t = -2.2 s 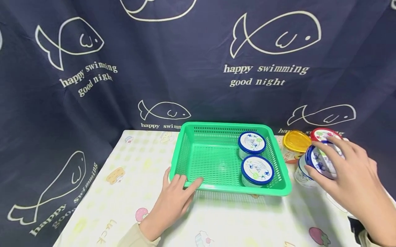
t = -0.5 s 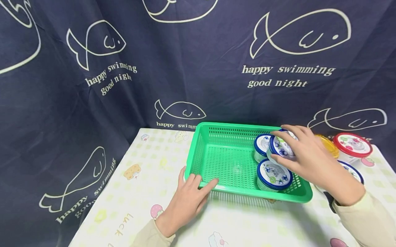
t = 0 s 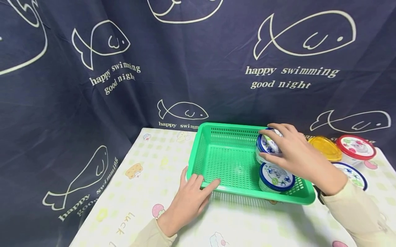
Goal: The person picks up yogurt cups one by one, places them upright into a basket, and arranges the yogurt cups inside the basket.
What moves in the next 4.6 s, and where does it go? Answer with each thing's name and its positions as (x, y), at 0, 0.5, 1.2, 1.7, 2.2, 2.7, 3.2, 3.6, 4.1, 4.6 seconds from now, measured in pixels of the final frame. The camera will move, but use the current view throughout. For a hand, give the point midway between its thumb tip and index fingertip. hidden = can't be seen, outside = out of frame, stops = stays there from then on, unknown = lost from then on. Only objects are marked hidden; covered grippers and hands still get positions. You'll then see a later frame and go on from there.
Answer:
yogurt cup with blue-rimmed lid: (269, 144) (255, 144) (243, 138) (242, 138) (241, 142) (240, 143) (240, 144) (238, 146) (241, 145) (241, 145)
right hand: (263, 144) (250, 142) (239, 134) (238, 135) (236, 138) (235, 139) (234, 141) (233, 142) (236, 140) (245, 143)

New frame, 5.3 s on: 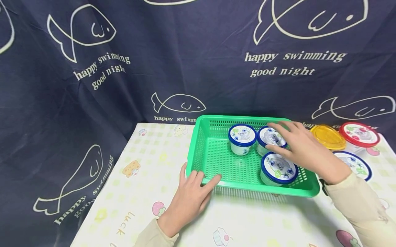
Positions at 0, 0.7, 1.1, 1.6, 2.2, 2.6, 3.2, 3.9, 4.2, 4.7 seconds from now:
yogurt cup with blue-rimmed lid: (351, 168) (351, 168) (351, 168) (351, 168) (351, 168) (342, 168) (346, 171) (350, 168) (351, 166) (349, 159)
right hand: (272, 137) (302, 143) (322, 145) (339, 150) (342, 152) (339, 154) (345, 161) (346, 156) (347, 155) (348, 150)

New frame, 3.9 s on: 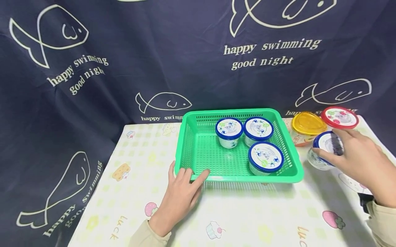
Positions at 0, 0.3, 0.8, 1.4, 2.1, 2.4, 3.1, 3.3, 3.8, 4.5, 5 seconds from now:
yogurt cup with blue-rimmed lid: (325, 150) (326, 149) (324, 142) (317, 134) (282, 130) (270, 131) (246, 138) (241, 139) (232, 149) (231, 157) (231, 160)
right hand: (327, 141) (327, 139) (327, 134) (319, 126) (283, 123) (270, 125) (243, 133) (238, 136) (228, 145) (223, 153) (223, 157)

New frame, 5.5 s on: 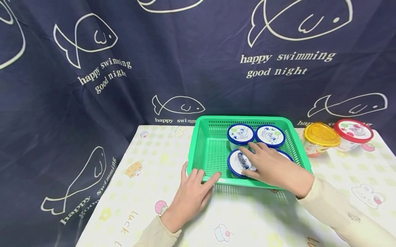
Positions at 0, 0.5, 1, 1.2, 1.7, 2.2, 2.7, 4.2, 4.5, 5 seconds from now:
right hand: (245, 161) (254, 159) (264, 158) (268, 157) (284, 151) (303, 146) (319, 134) (318, 135) (321, 133) (326, 128)

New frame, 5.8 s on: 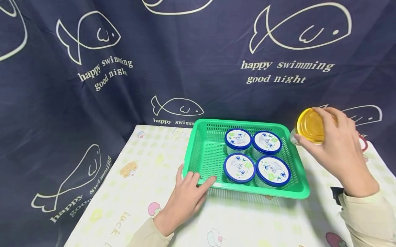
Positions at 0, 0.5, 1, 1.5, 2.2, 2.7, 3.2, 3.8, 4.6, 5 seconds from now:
yogurt cup with yellow lid: (309, 128) (291, 126) (272, 125) (250, 124) (228, 123) (215, 124) (211, 125) (208, 131) (208, 135) (209, 138)
right hand: (311, 125) (291, 123) (269, 123) (247, 125) (224, 123) (212, 124) (208, 123) (205, 127) (206, 133) (207, 135)

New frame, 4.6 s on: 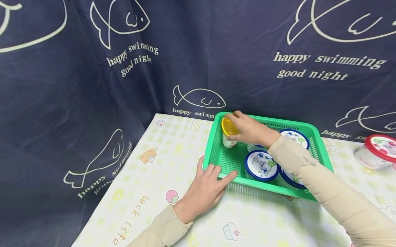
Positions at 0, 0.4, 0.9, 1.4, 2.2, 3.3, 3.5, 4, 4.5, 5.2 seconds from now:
right hand: (229, 128) (230, 130) (253, 132) (321, 144) (386, 147) (392, 143) (390, 141) (388, 143) (387, 144) (381, 142)

